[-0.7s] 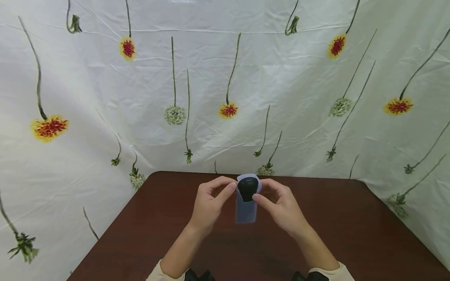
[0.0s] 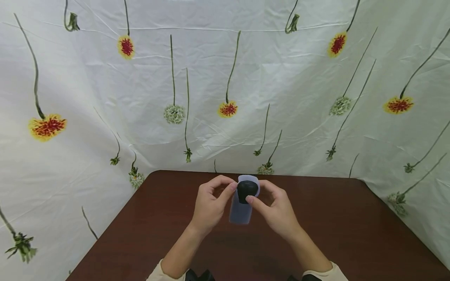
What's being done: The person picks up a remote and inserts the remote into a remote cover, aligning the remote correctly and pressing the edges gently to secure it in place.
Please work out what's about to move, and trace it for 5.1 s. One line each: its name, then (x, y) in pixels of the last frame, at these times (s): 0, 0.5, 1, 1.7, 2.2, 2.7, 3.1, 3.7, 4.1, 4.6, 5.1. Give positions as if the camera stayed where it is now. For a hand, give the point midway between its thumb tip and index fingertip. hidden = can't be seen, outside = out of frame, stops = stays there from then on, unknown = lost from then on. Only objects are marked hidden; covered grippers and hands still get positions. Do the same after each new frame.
translucent blue remote cover: (243, 201) (243, 201) (246, 202) (246, 201) (249, 203) (246, 204) (252, 197) (249, 197) (249, 200) (247, 193) (245, 192)
left hand: (228, 185) (226, 184) (232, 184) (235, 188) (239, 191) (239, 192) (240, 193) (233, 187) (234, 190) (229, 191) (224, 187)
right hand: (237, 191) (236, 192) (238, 191) (246, 191) (249, 190) (249, 192) (252, 186) (246, 187) (240, 191) (237, 198) (238, 196)

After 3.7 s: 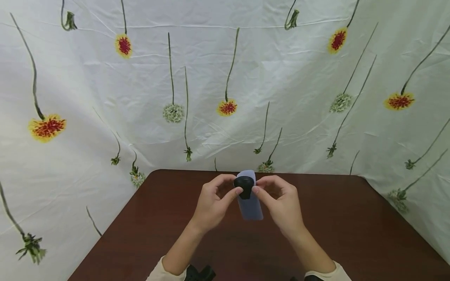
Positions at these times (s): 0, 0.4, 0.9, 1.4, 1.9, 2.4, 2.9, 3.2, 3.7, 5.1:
left hand: (233, 186) (234, 189) (228, 190) (224, 186) (229, 186) (234, 190) stops
right hand: (246, 186) (240, 189) (236, 197) (238, 194) (241, 190) (242, 189) (247, 191) (247, 193) (249, 189) (244, 188)

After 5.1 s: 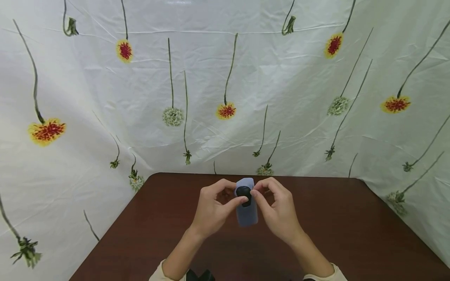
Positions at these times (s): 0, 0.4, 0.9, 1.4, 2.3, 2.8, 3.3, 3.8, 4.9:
left hand: (236, 194) (234, 193) (232, 190) (227, 186) (225, 189) (228, 189) (230, 189) (232, 187) (236, 190)
right hand: (243, 191) (241, 187) (236, 195) (235, 198) (236, 196) (236, 196) (237, 195) (238, 194) (247, 186)

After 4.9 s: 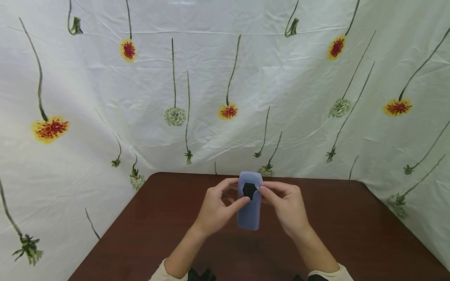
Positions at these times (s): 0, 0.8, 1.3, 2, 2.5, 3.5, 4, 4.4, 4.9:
black remote control: (249, 201) (249, 202) (250, 197) (252, 192) (247, 197) (251, 191) (246, 193) (247, 192) (243, 184)
translucent blue remote cover: (249, 201) (249, 203) (250, 197) (252, 191) (247, 197) (251, 191) (246, 193) (247, 192) (243, 184)
left hand: (238, 190) (238, 193) (239, 193) (236, 193) (235, 201) (231, 194) (231, 197) (233, 196) (229, 192)
right hand: (249, 186) (246, 187) (245, 192) (244, 192) (243, 191) (244, 191) (241, 199) (242, 199) (242, 194)

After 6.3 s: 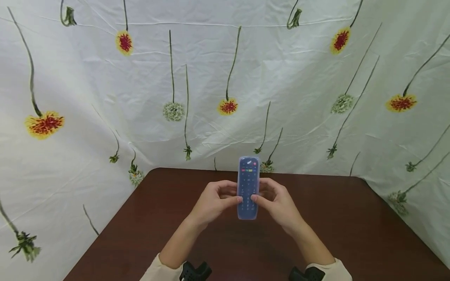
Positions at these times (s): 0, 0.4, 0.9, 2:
black remote control: (248, 188) (246, 194) (248, 206) (248, 231)
translucent blue remote cover: (248, 188) (246, 194) (248, 206) (248, 232)
left hand: (234, 193) (232, 197) (235, 207) (233, 232)
right hand: (242, 188) (241, 194) (243, 205) (244, 229)

